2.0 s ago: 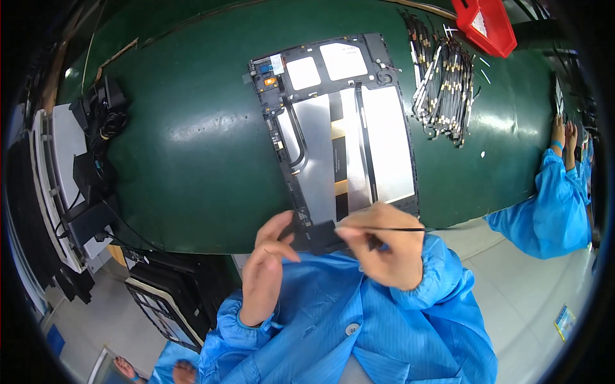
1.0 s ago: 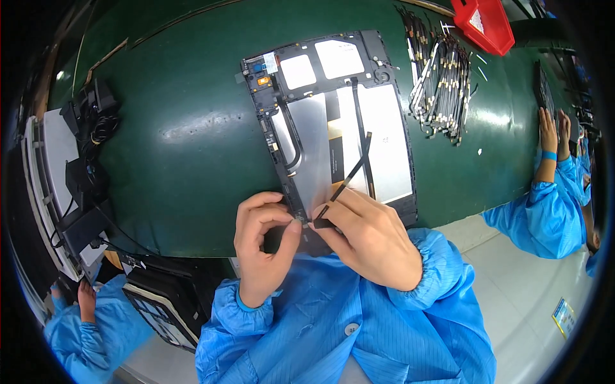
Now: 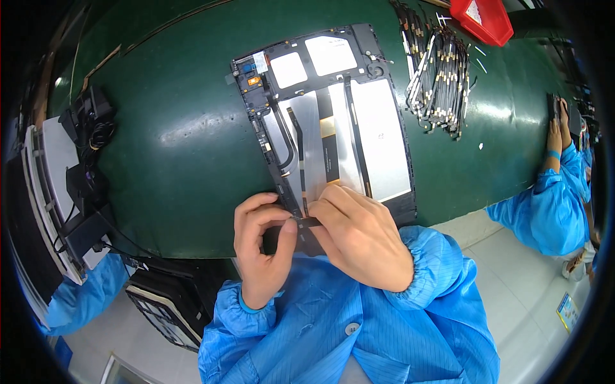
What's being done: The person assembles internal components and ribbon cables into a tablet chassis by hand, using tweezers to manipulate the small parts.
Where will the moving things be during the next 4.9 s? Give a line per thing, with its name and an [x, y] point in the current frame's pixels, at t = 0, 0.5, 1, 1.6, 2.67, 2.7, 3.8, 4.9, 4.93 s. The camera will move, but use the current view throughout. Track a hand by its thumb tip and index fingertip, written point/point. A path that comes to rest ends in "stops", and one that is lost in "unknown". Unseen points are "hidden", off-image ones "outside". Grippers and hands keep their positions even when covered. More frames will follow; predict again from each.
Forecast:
thin black ribbon cable: [302, 165] [303, 166] [301, 227] hidden [305, 185] [305, 185] [309, 185] [315, 169] [315, 169]
white adhesive backing strip: hidden hidden [296, 242] [291, 254] hidden hidden hidden hidden hidden
left hand: [286, 223]/[283, 214] [290, 224]/[279, 206] [287, 248]/[284, 236] [286, 232]/[283, 220] [298, 198]/[296, 186] [297, 197]/[298, 185] [303, 196]/[304, 185] [312, 164]/[317, 158] [311, 165]/[317, 159]
right hand: [319, 227]/[317, 214] [320, 229]/[318, 216] [304, 225]/[316, 215] [318, 240]/[302, 232] [354, 237]/[339, 221] [346, 237]/[331, 220] [334, 235]/[320, 219] stops

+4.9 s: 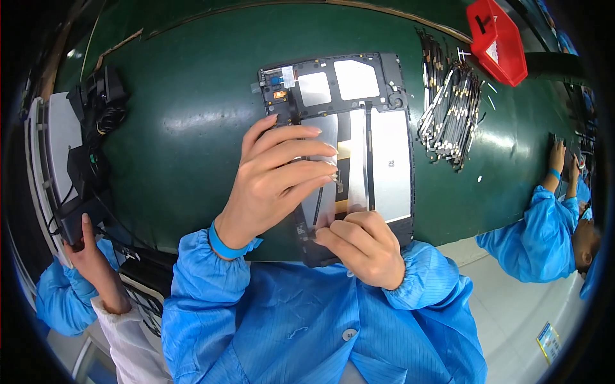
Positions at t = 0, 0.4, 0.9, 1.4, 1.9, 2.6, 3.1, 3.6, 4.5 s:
black tablet chassis with silver panel: [344, 156] [344, 156] [344, 156] [344, 156] [344, 156] [319, 88] outside outside outside
thin black ribbon cable: [323, 182] [325, 166] [326, 160] [323, 164] [321, 169] [274, 62] hidden hidden hidden
left hand: [321, 179]/[328, 174] [329, 175]/[322, 142] [329, 224]/[324, 169] [319, 169]/[326, 120] [303, 169]/[245, 114] [230, 213]/[192, 110] outside unknown
right hand: [334, 246]/[324, 232] [332, 243]/[324, 232] [331, 243]/[324, 231] [310, 260]/[325, 203] [348, 248]/[376, 189] [417, 215]/[428, 208] [438, 206]/[437, 213] unknown

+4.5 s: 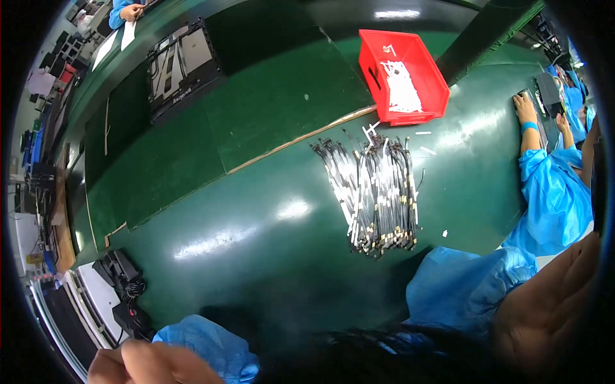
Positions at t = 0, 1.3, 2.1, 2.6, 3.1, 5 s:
left hand: outside [122, 341]/[147, 345] [109, 313]/[139, 323] outside unknown
right hand: [528, 313]/[528, 292] [444, 361]/[438, 346] [443, 371]/[438, 356] [470, 370]/[468, 359] [501, 354]/[503, 340] [458, 368]/[457, 358]

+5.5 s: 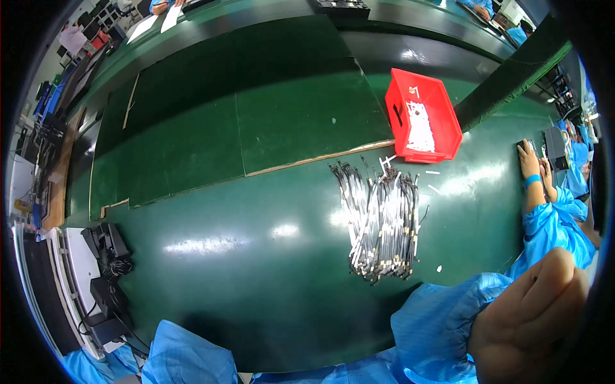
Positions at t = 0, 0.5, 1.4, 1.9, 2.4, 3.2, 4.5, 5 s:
black tablet chassis with silver panel: hidden [492, 219] [492, 219] [492, 219] [492, 219] [463, 208] [288, 276] [294, 286]
right hand: [463, 361]/[463, 352] outside unknown

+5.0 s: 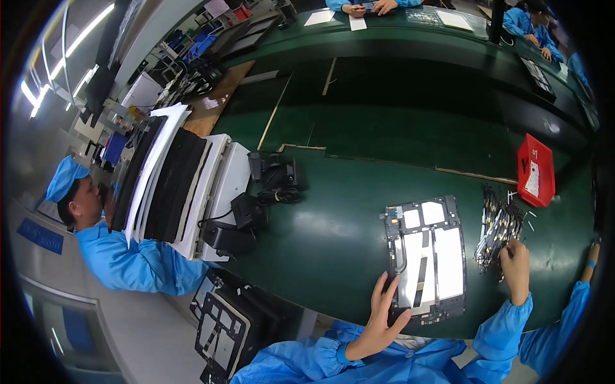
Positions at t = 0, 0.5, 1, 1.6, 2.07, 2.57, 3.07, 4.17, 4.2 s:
thin black ribbon cable: hidden [534, 249] [442, 297] [441, 311] [452, 305] [419, 295] [424, 279] [398, 272] [397, 271]
black tweezers: hidden hidden [443, 328] [438, 318] [434, 313] [408, 312] [407, 305] [399, 307] [399, 307]
left hand: [410, 312]/[396, 279] [395, 312]/[390, 290] [408, 331]/[412, 327] [382, 341]/[379, 311] [383, 344]/[381, 311] [374, 325]/[380, 317] [384, 308]/[385, 297] stops
right hand: [506, 248]/[510, 247] [512, 272]/[511, 274] [416, 328]/[415, 320] [414, 312]/[419, 301] [415, 309]/[421, 302] [402, 314]/[408, 307] [403, 310]/[408, 302] [400, 312]/[402, 302] [401, 312]/[402, 302]

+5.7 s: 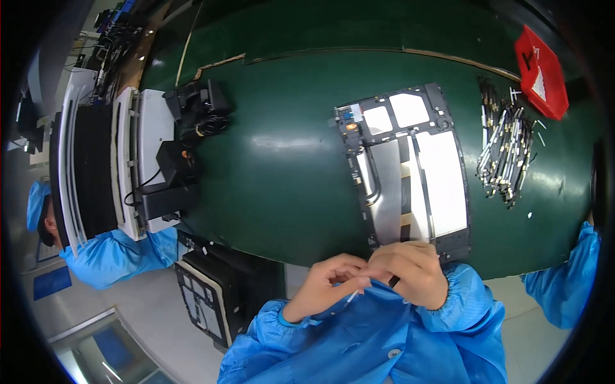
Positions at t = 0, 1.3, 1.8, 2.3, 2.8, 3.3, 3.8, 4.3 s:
thin black ribbon cable: [373, 264] [353, 258] [349, 241] [354, 241] [388, 215] [386, 210] stops
left hand: [365, 282]/[372, 266] [372, 248]/[362, 242] [371, 233]/[371, 223] [375, 234]/[376, 222] [384, 212]/[391, 209] [383, 209]/[387, 206] stops
right hand: [374, 271]/[375, 260] [556, 86]/[557, 80] [398, 264]/[388, 246] [396, 260]/[387, 243] [396, 261]/[387, 245] [396, 263]/[386, 249] [396, 264]/[387, 249] [392, 259]/[385, 247]

